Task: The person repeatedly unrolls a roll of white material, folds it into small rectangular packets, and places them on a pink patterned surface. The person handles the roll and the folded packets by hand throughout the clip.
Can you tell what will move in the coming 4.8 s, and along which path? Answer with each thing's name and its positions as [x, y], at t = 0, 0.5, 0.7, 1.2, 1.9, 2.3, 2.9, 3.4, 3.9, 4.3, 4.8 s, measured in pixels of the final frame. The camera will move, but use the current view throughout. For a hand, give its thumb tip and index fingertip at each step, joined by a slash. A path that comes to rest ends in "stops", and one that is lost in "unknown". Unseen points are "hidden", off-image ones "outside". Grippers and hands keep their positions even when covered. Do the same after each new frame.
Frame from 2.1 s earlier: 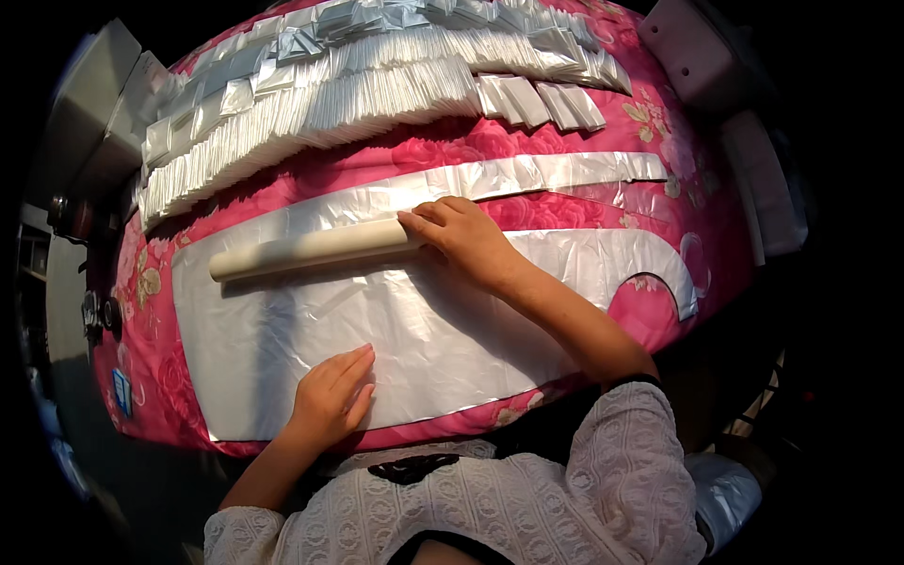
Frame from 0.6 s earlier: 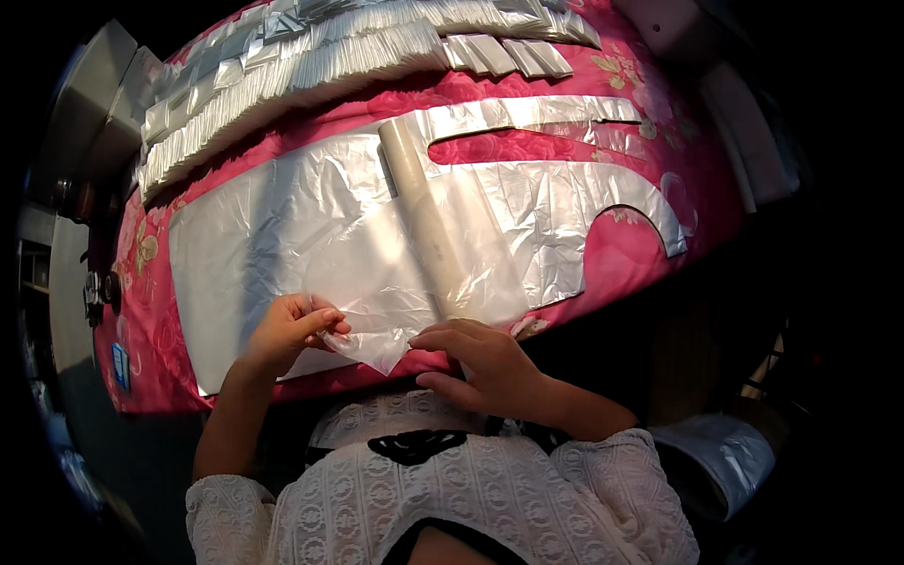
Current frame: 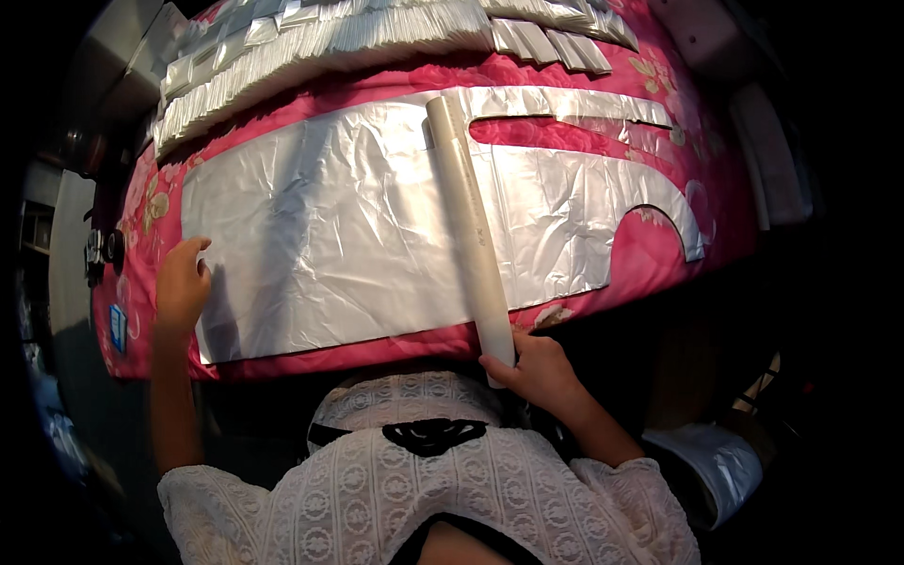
cream-white tube roller: [472, 230] [469, 237] [470, 238] [470, 238] [470, 238] [470, 238] [470, 238] [470, 238] [471, 237] [469, 239] [446, 240]
thin white plastic bag: [374, 233] [379, 225] [379, 225] [376, 224] [373, 228] [383, 219] [378, 215] [355, 221] [342, 221] [347, 219] [335, 225]
left hand: [198, 258]/[203, 241] [448, 279]/[445, 217] [449, 282]/[440, 220] [450, 280]/[434, 220] [448, 282]/[443, 219] [445, 280]/[440, 214] [345, 212]/[343, 199] [239, 276]/[225, 259] [324, 201]/[328, 163] [395, 120]/[424, 137] [244, 151]/[267, 130]
right hand: [484, 360]/[497, 344] [477, 368]/[492, 358] [476, 312]/[505, 327] [487, 97]/[468, 106] [688, 88]/[686, 76] [638, 65]/[652, 52] [492, 172]/[544, 69] [701, 79]/[692, 72] [486, 283]/[475, 219] [484, 292]/[480, 223] [435, 309]/[424, 234]

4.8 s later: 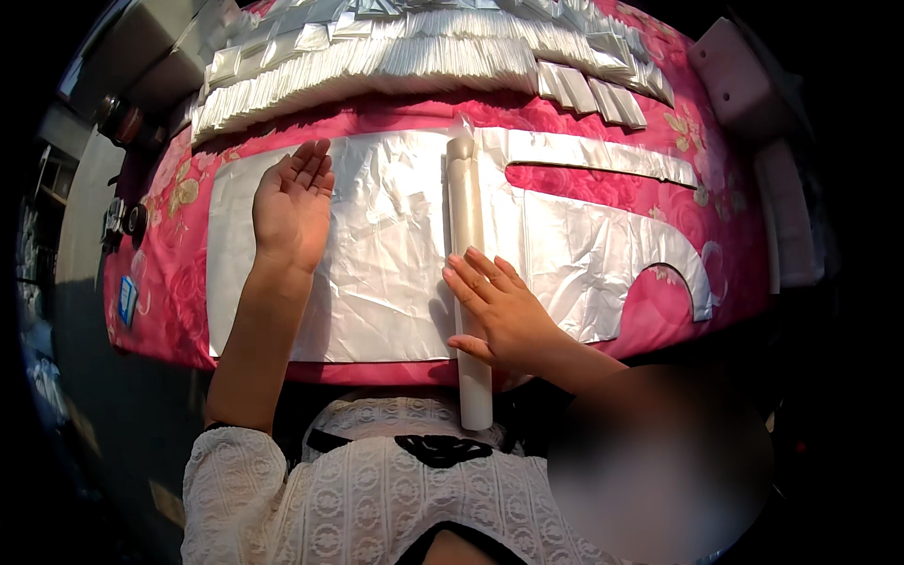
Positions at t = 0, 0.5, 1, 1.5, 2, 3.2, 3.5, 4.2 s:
cream-white tube roller: [469, 278] [341, 282] [271, 295] [237, 299] [220, 286] [348, 302] [360, 350] [359, 369]
thin white plastic bag: [364, 247] [307, 256] [257, 267] [232, 276] [210, 262] [361, 267] [386, 308] [425, 272]
left hand: [287, 160]/[311, 143] [183, 321]/[189, 301] [240, 373]/[231, 344] [243, 387]/[219, 361] [252, 417]/[260, 377] [308, 362]/[339, 379] [333, 411]/[341, 411] [327, 435]/[332, 419]
right hand: [450, 342]/[450, 270] [364, 316]/[329, 283] [254, 330]/[221, 292] [219, 306]/[201, 274] [183, 246]/[199, 235] [339, 252]/[348, 236] [466, 161]/[460, 162] [512, 168]/[514, 179]

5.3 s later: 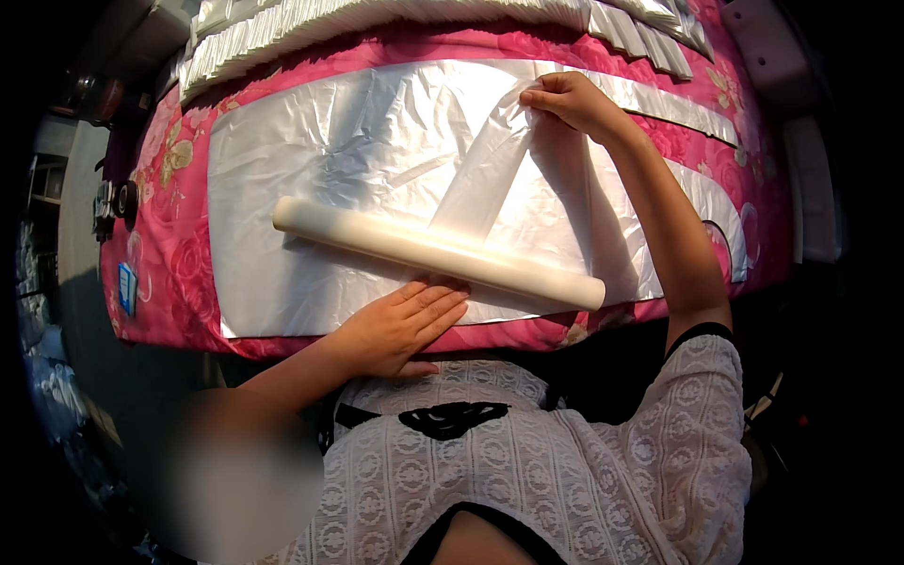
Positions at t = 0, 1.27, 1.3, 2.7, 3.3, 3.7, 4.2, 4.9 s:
cream-white tube roller: [438, 254] [482, 272] [470, 278] [444, 112] stops
thin white plastic bag: [477, 191] [449, 202] [446, 204] [440, 247] [432, 191] [432, 189] [435, 194] [447, 267]
left hand: [439, 369]/[461, 306] [448, 351]/[459, 300] [449, 353]/[458, 304] [425, 314]/[435, 265] [456, 288]/[439, 214] [442, 277]/[434, 215] [419, 245]/[438, 207] [428, 315]/[440, 290]
right hand: [519, 98]/[521, 106] [533, 279]/[515, 241] [520, 283]/[497, 251] [470, 281]/[451, 263] [460, 215]/[474, 232] [465, 233]/[444, 195] [490, 214]/[445, 188] [483, 296]/[460, 283]

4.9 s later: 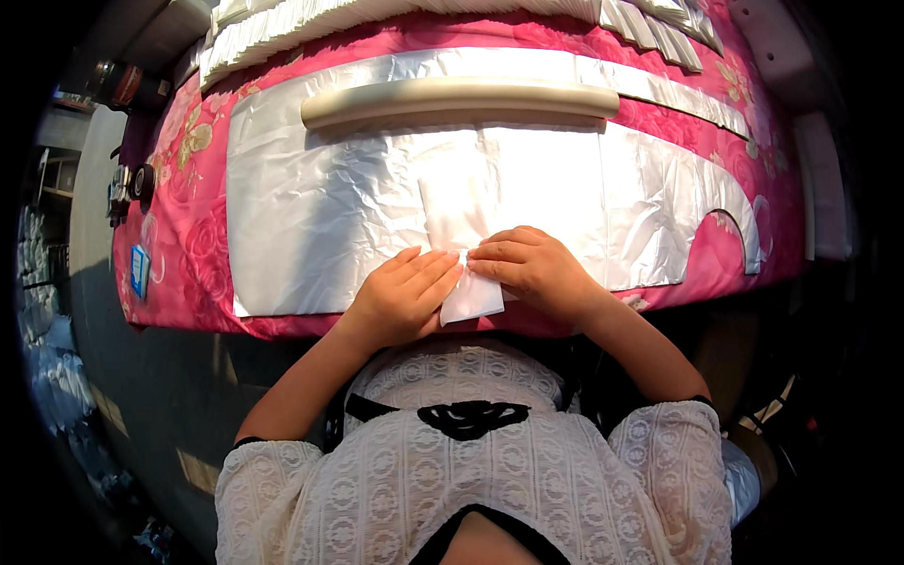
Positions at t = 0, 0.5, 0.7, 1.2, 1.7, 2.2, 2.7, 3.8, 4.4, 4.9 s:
thin white plastic bag: [463, 247] [466, 242] [452, 213] [465, 210] [469, 221] [460, 210] [386, 342] [622, 24] hidden hidden
small bunch of folded white packets: [650, 32] [650, 32] [650, 32] [650, 32] [650, 32] [650, 32] [650, 32] [649, 38] [619, 33] [651, 38]
left hand: [444, 295]/[456, 269] [443, 284]/[457, 260] [434, 248]/[421, 210] [469, 245]/[474, 187] [499, 256]/[453, 167] [385, 344]/[399, 329] [364, 354]/[366, 343] [626, 41]/[598, 12] [619, 11]/[611, 21] [658, 27]/[635, 19]
right hand: [499, 277]/[476, 263] [500, 260]/[485, 248] [482, 215]/[493, 230] [488, 207]/[497, 227] [494, 229]/[513, 231] [403, 241]/[410, 169] [403, 333]/[402, 317] [677, 51]/[690, 56] [627, 30]/[640, 49] [668, 32]/[658, 36]

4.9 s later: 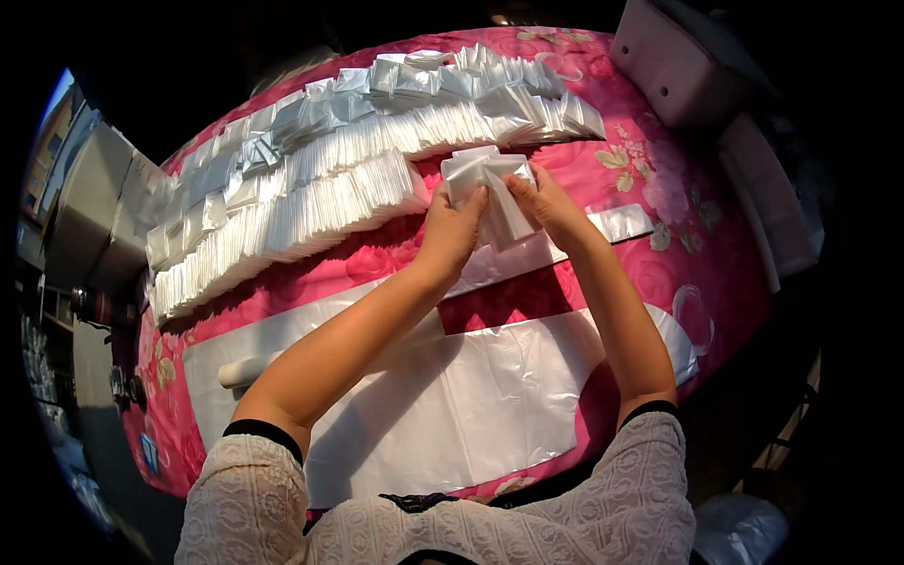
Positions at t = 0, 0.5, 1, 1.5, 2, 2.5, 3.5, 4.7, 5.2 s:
small bunch of folded white packets: [489, 195] [375, 376] [352, 456] [354, 454] [364, 450] [375, 440] [419, 423] [438, 183] [432, 175]
left hand: [484, 186]/[468, 179] [320, 350]/[350, 327] [386, 485]/[341, 419] [389, 464]/[309, 402] [390, 479]/[300, 407] [389, 457]/[317, 405] [413, 446]/[398, 406] [416, 192]/[402, 154] [430, 215]/[408, 165]
right hand: [508, 175]/[514, 169] [388, 362]/[385, 338] [367, 494]/[368, 373] [382, 458]/[330, 432] [393, 454]/[366, 403] [402, 449]/[382, 376] [439, 420]/[434, 354] [452, 230]/[456, 177] [441, 208]/[451, 157]

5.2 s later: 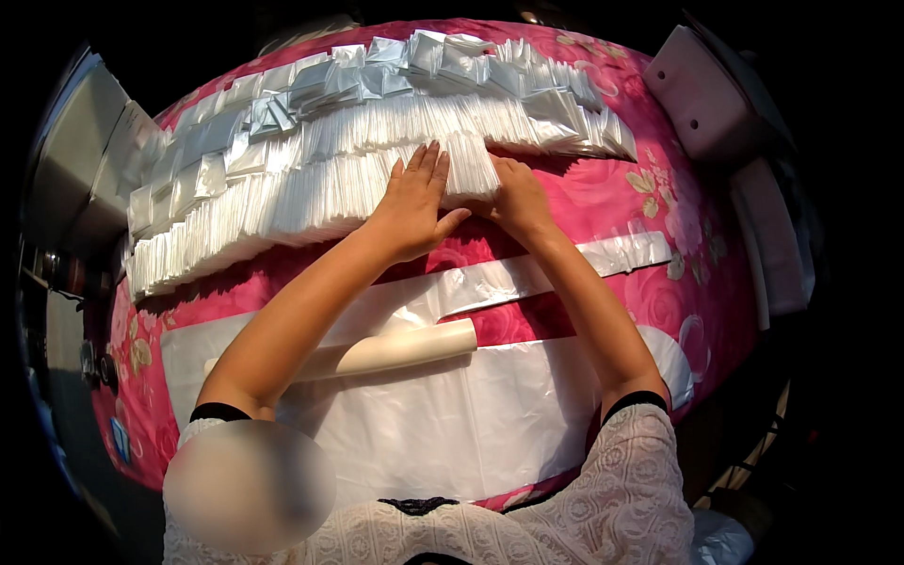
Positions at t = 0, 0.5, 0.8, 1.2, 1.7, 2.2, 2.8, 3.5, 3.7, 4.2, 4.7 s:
cream-white tube roller: [347, 357] [313, 360] [308, 376] [363, 437] [423, 440] [453, 454] [441, 445] [445, 458] [445, 466] stops
thin white plastic bag: [417, 395] [417, 395] [417, 395] [417, 395] [395, 356] [398, 405] [350, 393] [350, 419] [350, 419] [351, 413] [332, 386]
left hand: [460, 211]/[443, 153] [362, 430]/[339, 370] [381, 475]/[356, 433] [406, 488]/[385, 430] [452, 497]/[444, 446] [475, 478]/[471, 434] [238, 428]/[242, 424] [428, 444]/[421, 400] [424, 445]/[414, 402] unknown
right hand: [467, 204]/[487, 152] [396, 365]/[389, 316] [419, 399]/[400, 358] [408, 463]/[404, 421] [646, 332]/[653, 309] [555, 416]/[567, 412] [457, 522]/[480, 499] [455, 534]/[477, 513] [422, 423]/[462, 417] [639, 227]/[632, 209] [244, 429]/[223, 414]

